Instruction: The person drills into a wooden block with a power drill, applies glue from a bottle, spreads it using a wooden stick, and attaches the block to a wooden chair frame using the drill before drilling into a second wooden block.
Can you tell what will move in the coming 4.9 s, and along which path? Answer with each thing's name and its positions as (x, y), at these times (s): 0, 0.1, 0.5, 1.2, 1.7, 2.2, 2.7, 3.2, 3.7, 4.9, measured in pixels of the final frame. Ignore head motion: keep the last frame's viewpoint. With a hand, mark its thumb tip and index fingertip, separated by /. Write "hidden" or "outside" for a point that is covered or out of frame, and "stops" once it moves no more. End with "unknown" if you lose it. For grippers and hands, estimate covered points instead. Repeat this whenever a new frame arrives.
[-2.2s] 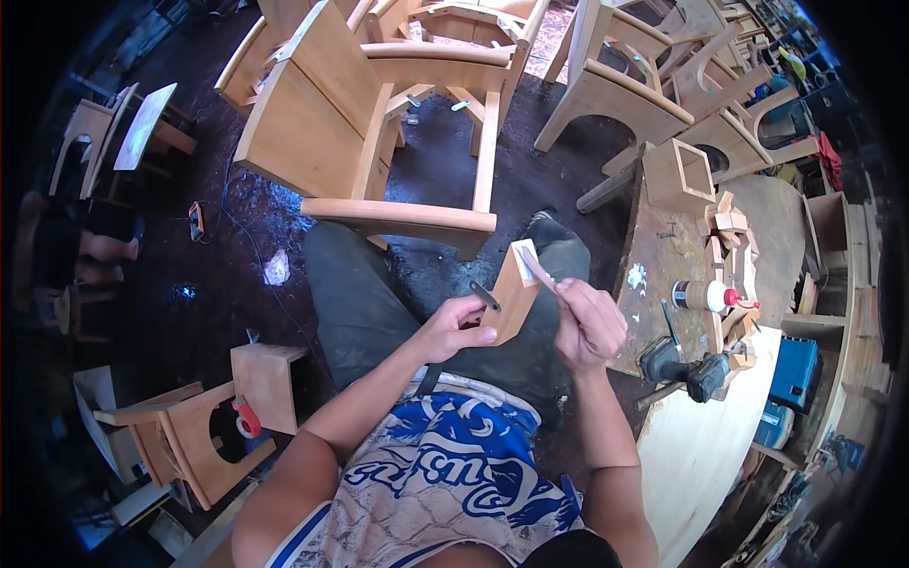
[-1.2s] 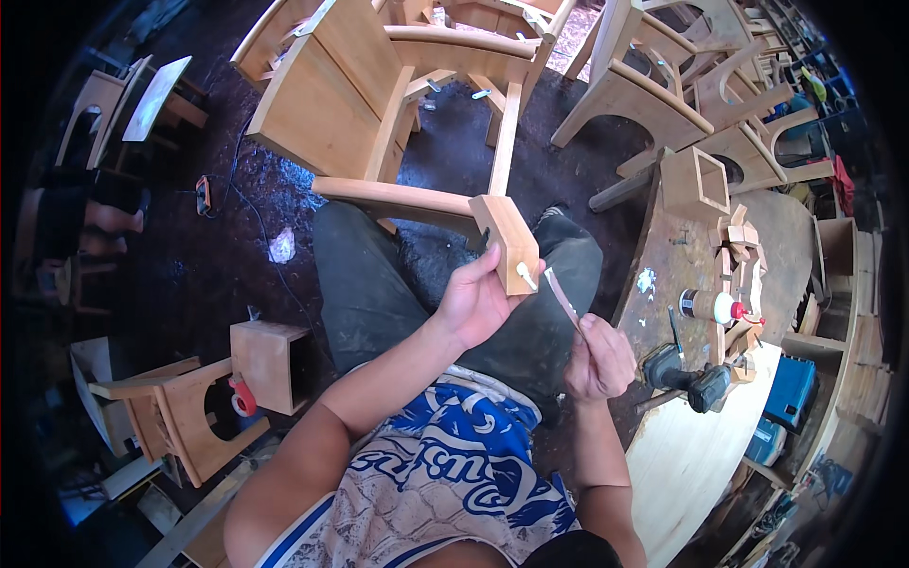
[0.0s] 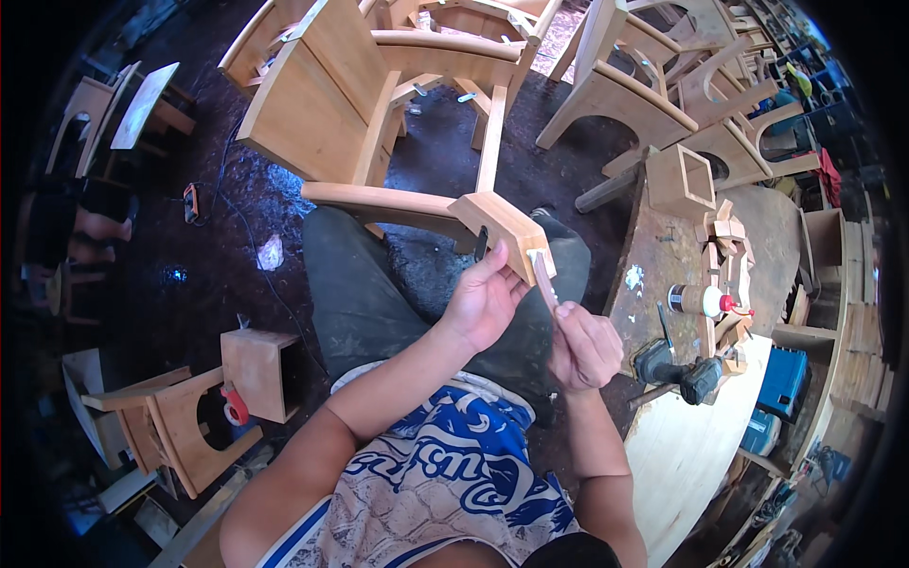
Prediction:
angled wooden block with metal tab: (504, 234) (505, 233) (504, 229) (499, 230) (502, 235) (519, 257) (523, 265) (516, 253) (502, 235) (403, 245)
thin wooden glue stick: (545, 284) (535, 291) (542, 294) (563, 276) (555, 286) (555, 283) (555, 294) (556, 288) (544, 292) (640, 302)
left hand: (494, 242)/(514, 229) (494, 241)/(516, 228) (495, 237)/(514, 227) (489, 235)/(506, 223) (483, 235)/(507, 226) (491, 246)/(524, 254) (496, 251)/(530, 265) (489, 242)/(521, 251) (483, 233)/(504, 230) (408, 264)/(407, 249)
right hand: (558, 314)/(565, 309) (550, 321)/(559, 316) (554, 323)/(560, 318) (572, 311)/(579, 303) (571, 319)/(573, 311) (573, 320)/(568, 308) (577, 330)/(572, 317) (576, 325)/(573, 313) (560, 324)/(561, 316) (636, 320)/(640, 312)

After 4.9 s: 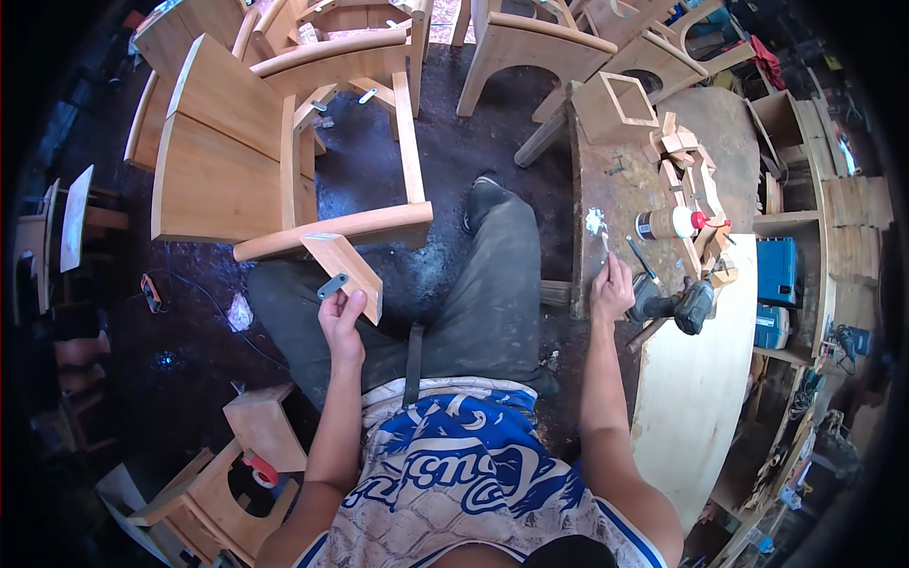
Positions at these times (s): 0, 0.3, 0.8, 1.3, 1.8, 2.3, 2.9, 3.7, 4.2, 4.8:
angled wooden block with metal tab: (345, 274) (363, 277) (330, 246) (284, 154) (288, 145) (292, 142) (295, 144) (301, 158) (280, 169) (314, 199)
thin wooden glue stick: (606, 244) (601, 231) (588, 229) stops
wooden chair frame: (288, 160) (288, 160) (288, 160) (288, 160) (288, 160) (288, 160) (288, 160) (288, 160) (285, 151) (316, 167)
left hand: (357, 292)/(352, 276) (380, 298)/(363, 278) (344, 272)/(330, 250) (304, 167)/(292, 168) (312, 161)/(296, 165) (316, 161)/(299, 164) (318, 158)/(307, 164) (320, 178)/(291, 175) (302, 189)/(272, 185) (323, 223)/(299, 205)
right hand: (609, 263)/(610, 254) (595, 242)/(597, 231) (493, 204)/(494, 201) unknown

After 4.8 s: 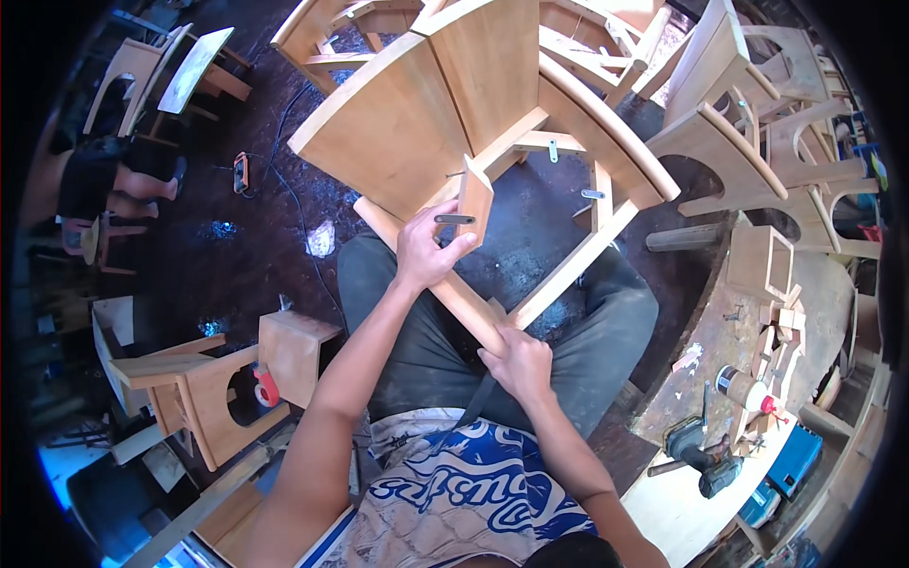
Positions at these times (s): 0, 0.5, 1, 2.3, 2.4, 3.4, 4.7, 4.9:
angled wooden block with metal tab: (473, 203) (513, 257) (486, 239) (410, 255) (430, 248) (482, 275) (483, 236) (494, 254)
wooden chair frame: (479, 160) (471, 166) (477, 167) (459, 141) (460, 142) (431, 170) (434, 167) (436, 164)
left hand: (471, 233)/(454, 200) (495, 265)/(500, 247) (486, 263)/(469, 235) (440, 271)/(422, 262) (449, 267)/(428, 249) (463, 283)/(483, 267) (472, 246)/(480, 233) (479, 262)/(490, 246)
right hand: (484, 352)/(499, 330) (610, 224)/(613, 216) (593, 116)/(601, 101) (546, 70)/(554, 53) (544, 73)/(552, 55) (614, 181)/(627, 154) (615, 164)/(637, 146) (615, 159)/(640, 146)

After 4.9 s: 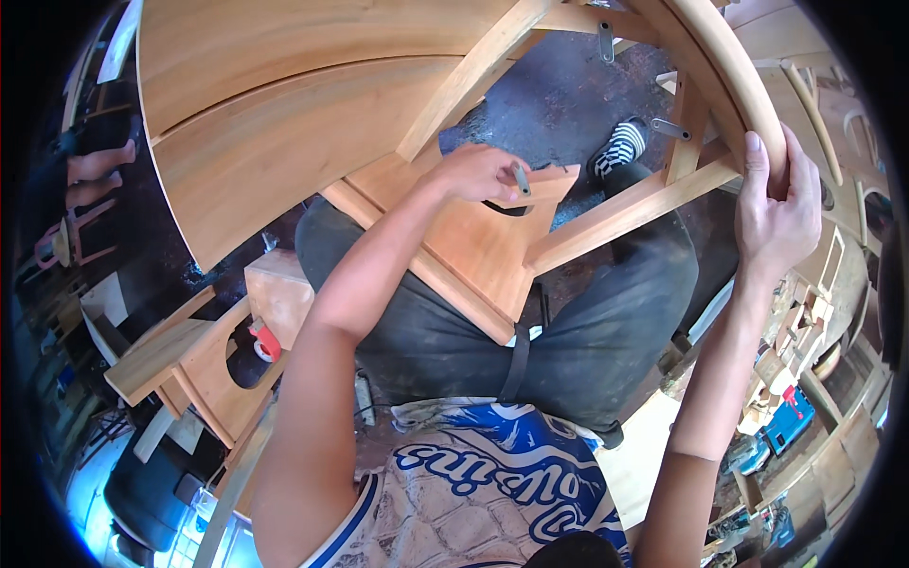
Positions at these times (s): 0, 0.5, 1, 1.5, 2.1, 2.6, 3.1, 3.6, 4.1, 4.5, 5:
angled wooden block with metal tab: (534, 186) (544, 202) (538, 220) (544, 225) (548, 227) (546, 227) (543, 228) stops
wooden chair frame: (469, 71) (457, 77) (442, 89) (447, 82) (450, 83) stops
left hand: (516, 197)/(527, 173) (510, 214)/(523, 195) (510, 231)/(525, 209) (516, 235)/(533, 213) (517, 236)/(535, 217) (516, 236)/(533, 216) (511, 234)/(531, 215) stops
right hand: (751, 131)/(778, 123) (762, 125)/(788, 124) (755, 145)/(784, 144) (756, 136)/(784, 135) stops

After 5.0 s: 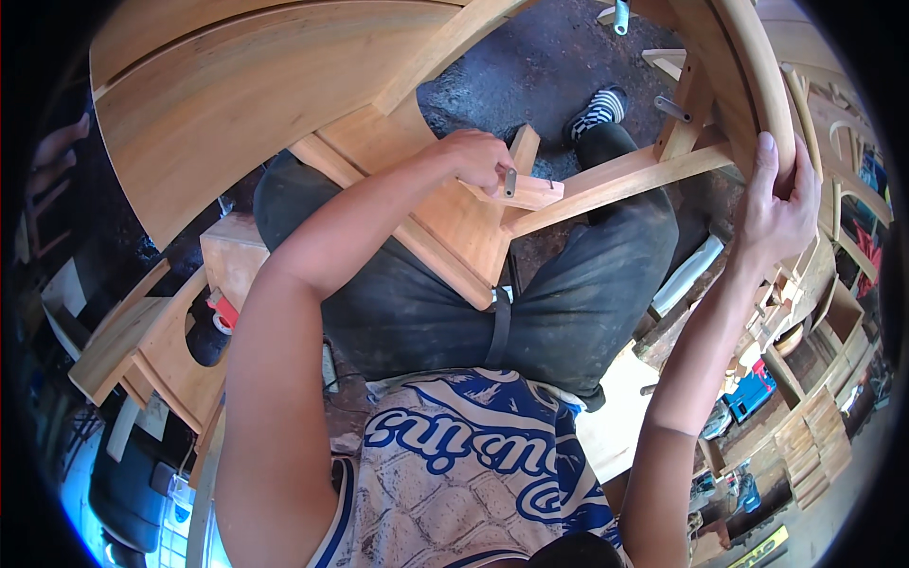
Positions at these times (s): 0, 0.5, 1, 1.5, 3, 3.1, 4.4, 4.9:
wooden chair frame: (454, 35) (457, 37) (461, 35) (461, 36) (448, 40) (446, 39) (460, 26) (464, 19)
left hand: (486, 196)/(511, 177) (482, 198)/(507, 179) (482, 198)/(507, 179) (479, 198)/(505, 180) (474, 196)/(500, 183) (475, 196)/(499, 184) (477, 194)/(489, 172) (472, 194)/(483, 175)
right hand: (764, 130)/(788, 135) (764, 128)/(788, 133) (764, 128)/(787, 133) (763, 128)/(787, 132) (717, 155)/(733, 144) (621, 177)/(618, 164) (557, 201)/(553, 184) (553, 198)/(548, 184)

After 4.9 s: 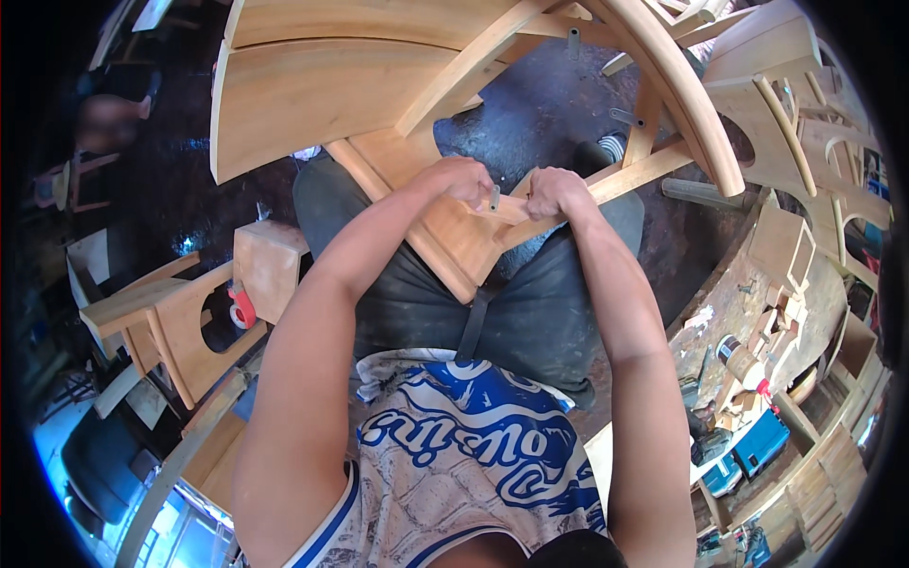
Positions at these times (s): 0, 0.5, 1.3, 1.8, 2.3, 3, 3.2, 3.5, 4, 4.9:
angled wooden block with metal tab: (503, 207) (501, 207) (514, 209) (514, 206) (514, 205) (518, 204) (516, 204) (522, 201) (529, 205) (534, 206)
cordless power drill: (703, 435) (703, 435) (703, 435) (703, 435) (703, 435) (703, 435) (694, 432) (695, 431) (615, 309) (538, 136)
left hand: (475, 212)/(487, 198) (474, 209)/(484, 197) (521, 249)/(508, 192) (523, 240)/(510, 192) (522, 240)/(511, 195) (518, 240)/(510, 193) (514, 237)/(506, 192) (520, 239)/(510, 192) (523, 235)/(514, 197) (522, 226)/(519, 195)
right hand: (543, 213)/(541, 204) (543, 211)/(540, 203) (540, 214)/(540, 199) (542, 211)/(545, 196) (542, 210)/(545, 195) (664, 399)/(664, 407) (686, 409)/(692, 422) (710, 413)/(709, 418) (667, 293)/(665, 254) (586, 142)/(587, 134)

